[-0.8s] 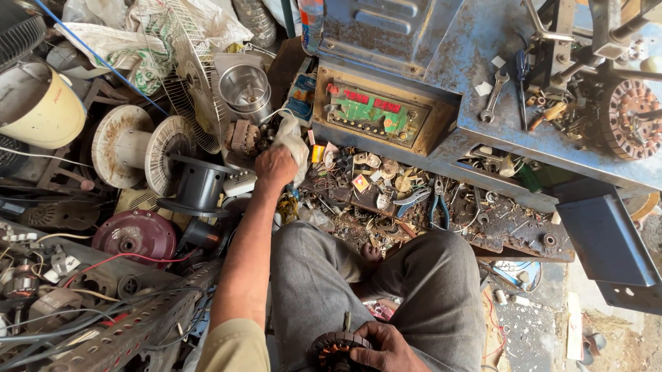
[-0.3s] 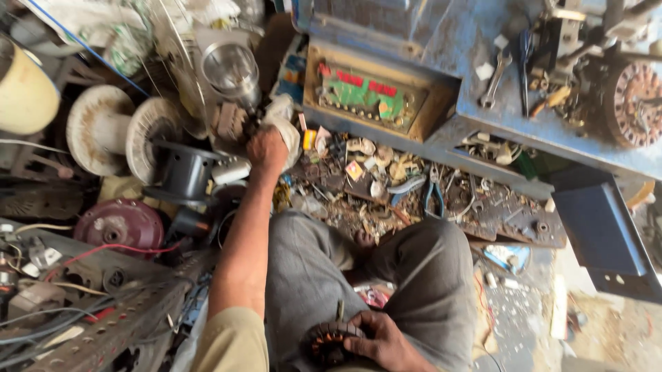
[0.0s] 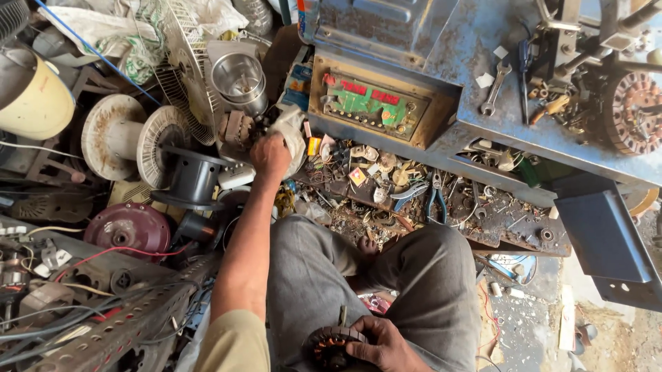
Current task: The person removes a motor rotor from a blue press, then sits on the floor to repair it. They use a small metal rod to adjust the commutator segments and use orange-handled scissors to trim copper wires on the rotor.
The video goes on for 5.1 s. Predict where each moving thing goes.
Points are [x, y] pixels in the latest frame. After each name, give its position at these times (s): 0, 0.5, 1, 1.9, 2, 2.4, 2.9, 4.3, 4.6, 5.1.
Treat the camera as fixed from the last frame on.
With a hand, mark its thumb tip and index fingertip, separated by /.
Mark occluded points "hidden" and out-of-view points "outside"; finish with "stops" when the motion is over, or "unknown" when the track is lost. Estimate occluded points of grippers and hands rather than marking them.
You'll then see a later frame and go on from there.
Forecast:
crumpled off-white plastic bag: [291, 134] [300, 148] [295, 136] [280, 136] [283, 137] [287, 138] [289, 133] [291, 135] stops
left hand: [283, 137]/[282, 135] [294, 150]/[297, 148] [297, 151]/[295, 133] [274, 134]/[275, 128] [275, 135]/[276, 130] [284, 143]/[283, 137] [289, 144]/[287, 125] [293, 137]/[286, 126] [297, 142]/[287, 126] [299, 141]/[293, 119]

